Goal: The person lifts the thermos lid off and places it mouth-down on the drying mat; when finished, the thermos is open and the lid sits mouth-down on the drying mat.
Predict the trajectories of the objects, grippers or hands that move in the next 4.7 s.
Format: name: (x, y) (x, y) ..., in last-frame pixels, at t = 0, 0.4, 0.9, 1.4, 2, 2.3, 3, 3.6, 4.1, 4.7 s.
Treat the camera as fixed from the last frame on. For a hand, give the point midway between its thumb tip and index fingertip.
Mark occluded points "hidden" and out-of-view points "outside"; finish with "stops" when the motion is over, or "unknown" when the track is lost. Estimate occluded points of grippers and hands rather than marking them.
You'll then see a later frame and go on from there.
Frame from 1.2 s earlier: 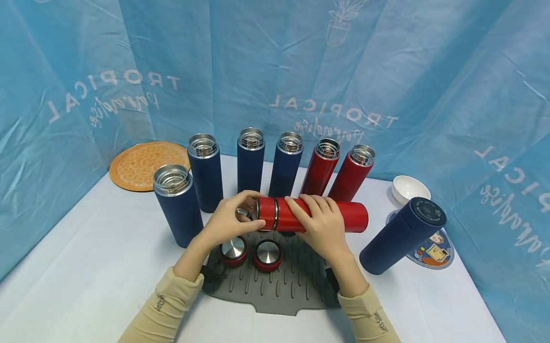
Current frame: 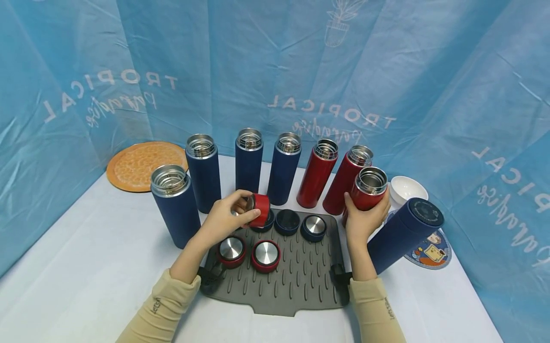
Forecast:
red thermos lid: (259, 211) (269, 217) (294, 248) (300, 260) stops
blue thermos body: (396, 240) (396, 240) (396, 240) (396, 240) (396, 240) (396, 240) (391, 236) (388, 233) (343, 225) (327, 224)
blue thermos lid: (423, 215) (423, 215) (423, 215) (423, 215) (423, 215) (423, 215) (409, 209) (398, 205) (291, 213) (272, 220)
left hand: (252, 203) (266, 213) (293, 243) (297, 257) (295, 260) (295, 260) (295, 261) (294, 250) (272, 219) (267, 220)
right hand: (360, 187) (371, 192) (375, 192) (365, 185) (396, 175) (408, 179) unknown

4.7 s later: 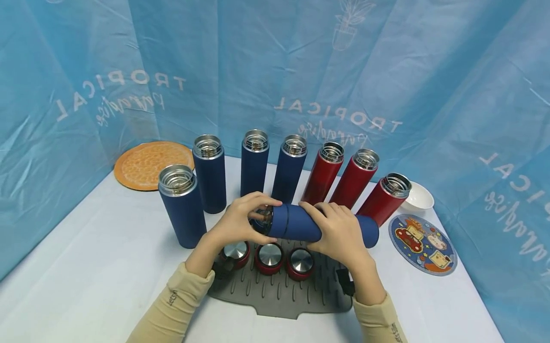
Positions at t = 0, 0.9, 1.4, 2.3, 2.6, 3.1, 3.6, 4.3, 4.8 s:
left hand: (272, 222) (273, 213) (276, 215) (272, 215) (270, 214) (272, 216) (271, 211) (272, 215) (270, 211)

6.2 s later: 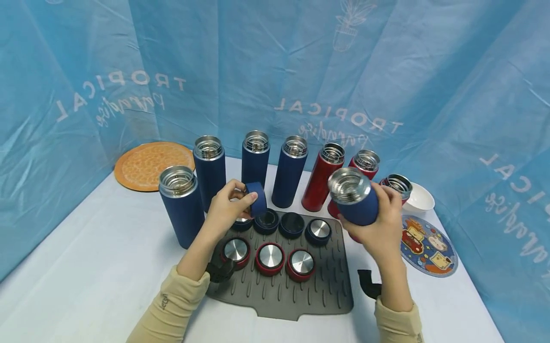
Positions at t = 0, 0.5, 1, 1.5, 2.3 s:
blue thermos body: (359, 203) (407, 233) (402, 242) stops
blue thermos lid: (255, 198) (261, 202) (293, 220) (343, 274) (340, 274)
left hand: (248, 193) (254, 194) (293, 218) (339, 271) (337, 274)
right hand: (347, 201) (399, 221) (394, 230) stops

